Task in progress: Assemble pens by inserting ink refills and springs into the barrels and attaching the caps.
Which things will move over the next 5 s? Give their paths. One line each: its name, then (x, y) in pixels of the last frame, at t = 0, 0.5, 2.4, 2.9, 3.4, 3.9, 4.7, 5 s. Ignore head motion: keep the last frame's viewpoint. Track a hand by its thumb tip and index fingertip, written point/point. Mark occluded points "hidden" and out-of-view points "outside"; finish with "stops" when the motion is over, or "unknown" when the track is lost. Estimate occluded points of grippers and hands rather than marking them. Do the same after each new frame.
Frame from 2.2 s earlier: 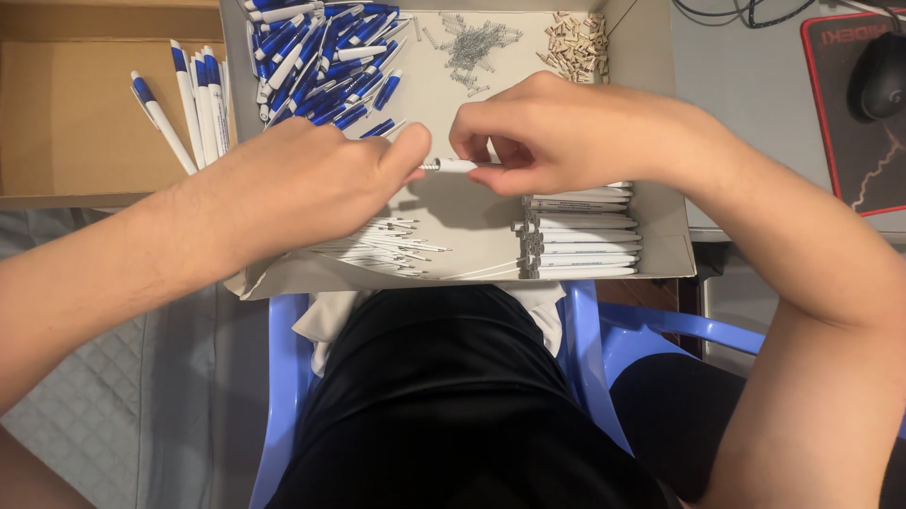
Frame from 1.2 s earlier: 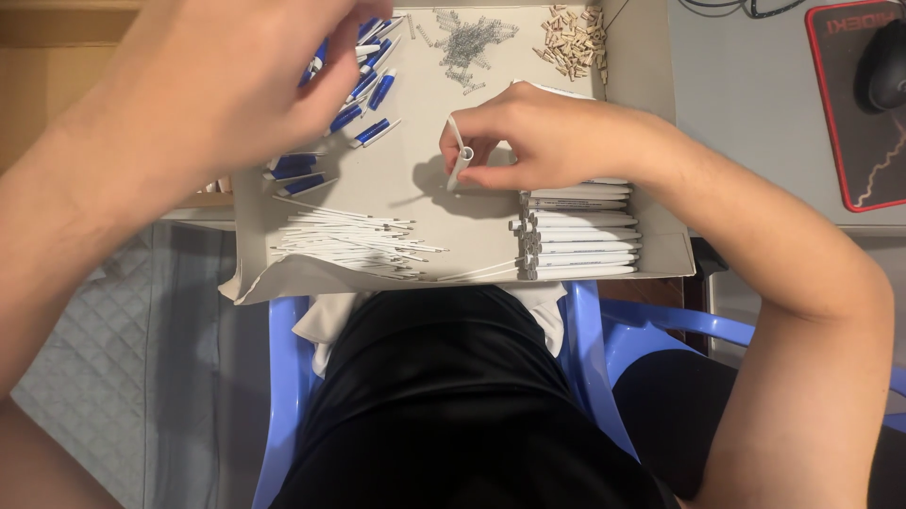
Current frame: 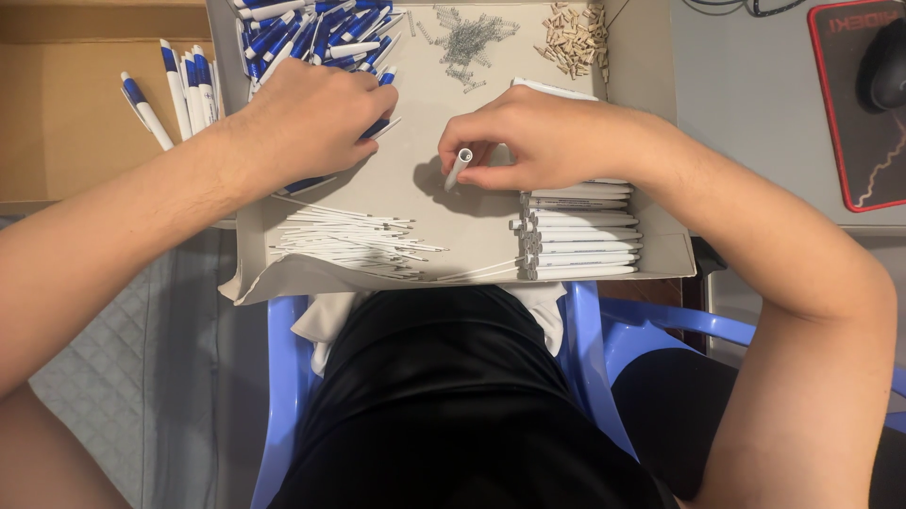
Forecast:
blue pen cap with white clip: (375, 129) (393, 120) (425, 193) (422, 192) (417, 188) (415, 189) (415, 183) (396, 159)
left hand: (366, 134)/(365, 112) (384, 130)/(407, 106) (412, 189)/(444, 169) (416, 194)/(448, 164) (409, 202)/(442, 173) (414, 203)/(436, 189) (413, 204)/(434, 186) (401, 176)/(420, 157)

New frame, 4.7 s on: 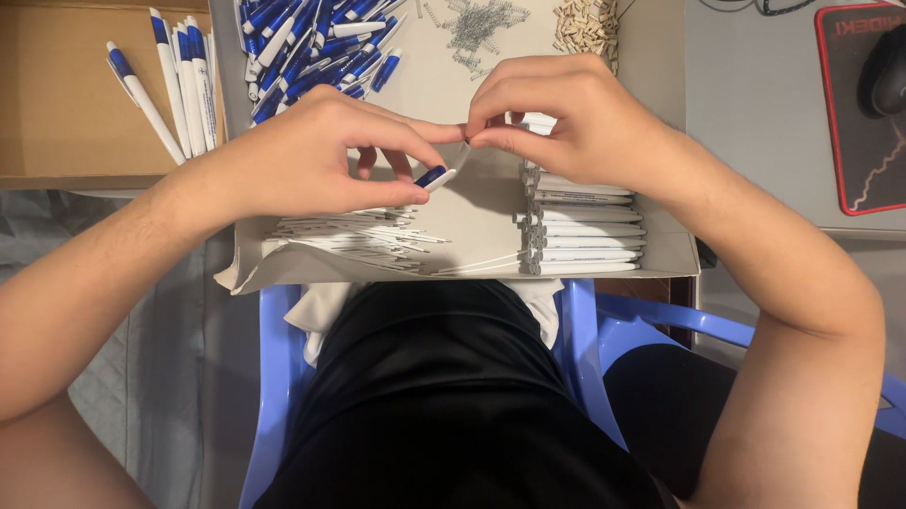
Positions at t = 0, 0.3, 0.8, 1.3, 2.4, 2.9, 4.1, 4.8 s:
white pen barrel: (460, 157) (456, 156) (457, 155) (454, 161) (454, 169) (496, 124) (536, 167) (518, 127)
blue pen cap with white clip: (433, 177) (415, 150) (427, 128) (450, 138) (457, 151) (410, 121) (461, 169) (406, 132)
left hand: (420, 197)/(442, 179) (408, 167)/(428, 148) (402, 121)/(424, 109) (379, 119)/(449, 113) (354, 137)/(438, 143) (417, 139)/(423, 116) (463, 185)/(471, 187) (438, 145)/(456, 133)
right hand: (472, 138)/(471, 140) (473, 134)/(466, 132) (474, 142)/(461, 130) (469, 153)/(458, 134) (461, 179)/(441, 160) (480, 131)/(466, 126) (497, 182)/(514, 158) (540, 160)/(534, 115)

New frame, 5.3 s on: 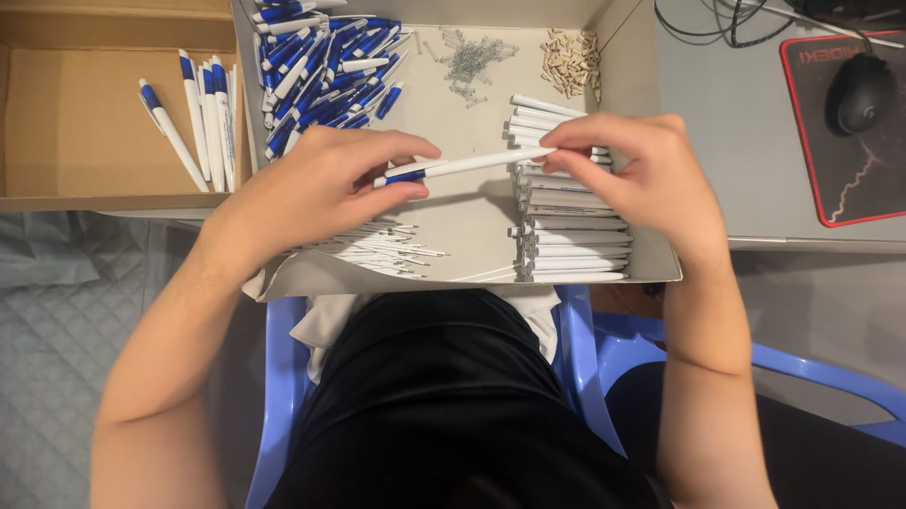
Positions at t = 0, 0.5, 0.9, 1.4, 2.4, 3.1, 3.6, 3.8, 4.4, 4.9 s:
left hand: (420, 194)/(437, 161) (406, 172)/(403, 157) (388, 181)/(404, 166) (396, 176)/(407, 158) stops
right hand: (551, 154)/(547, 153) (553, 152)/(557, 156) (550, 160)/(550, 169) (562, 152)/(557, 172) (551, 156)/(551, 170) (556, 156)/(549, 151) (555, 152)/(558, 170) (557, 150)/(559, 176) (553, 160)/(556, 166) (552, 162)/(554, 176)

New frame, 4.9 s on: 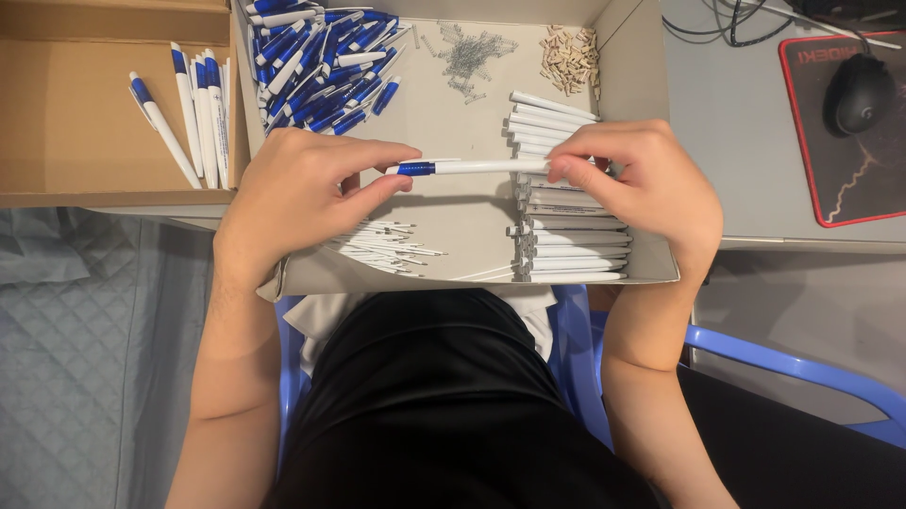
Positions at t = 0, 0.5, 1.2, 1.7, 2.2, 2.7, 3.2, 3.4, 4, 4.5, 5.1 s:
left hand: (403, 176)/(410, 164) (404, 178)/(411, 168) (405, 178)/(413, 164) (405, 179)/(413, 168) (405, 179)/(414, 168) (405, 180)/(413, 168) (405, 179)/(416, 168) (403, 175)/(413, 168) (407, 182)/(414, 176) (401, 175)/(408, 183) (406, 190)/(411, 188)

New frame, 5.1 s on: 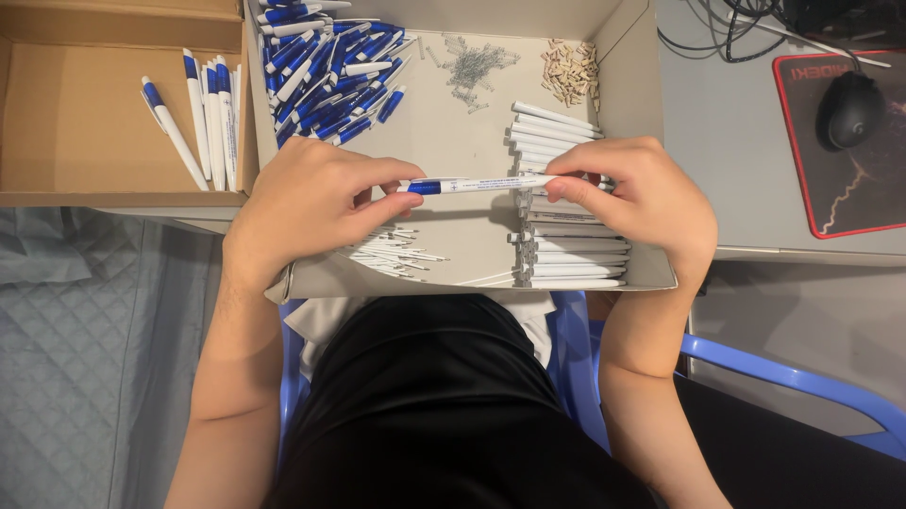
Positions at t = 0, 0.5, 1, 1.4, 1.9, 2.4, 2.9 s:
white pen barrel: (501, 182) (499, 186) (500, 191) (497, 186) (223, 110) (131, 88) (177, 127)
blue pen cap with white clip: (422, 187) (420, 186) (422, 193) (420, 182) (112, 18) hidden hidden
left hand: (412, 194)/(416, 192) (410, 192)/(413, 197) (413, 199)/(416, 193) (413, 189)/(421, 180) outside outside/(127, 19) (149, 12)/(132, 59)
right hand: (549, 185)/(551, 188) (550, 187)/(547, 187) (547, 194)/(544, 197) (547, 196)/(546, 203) stops

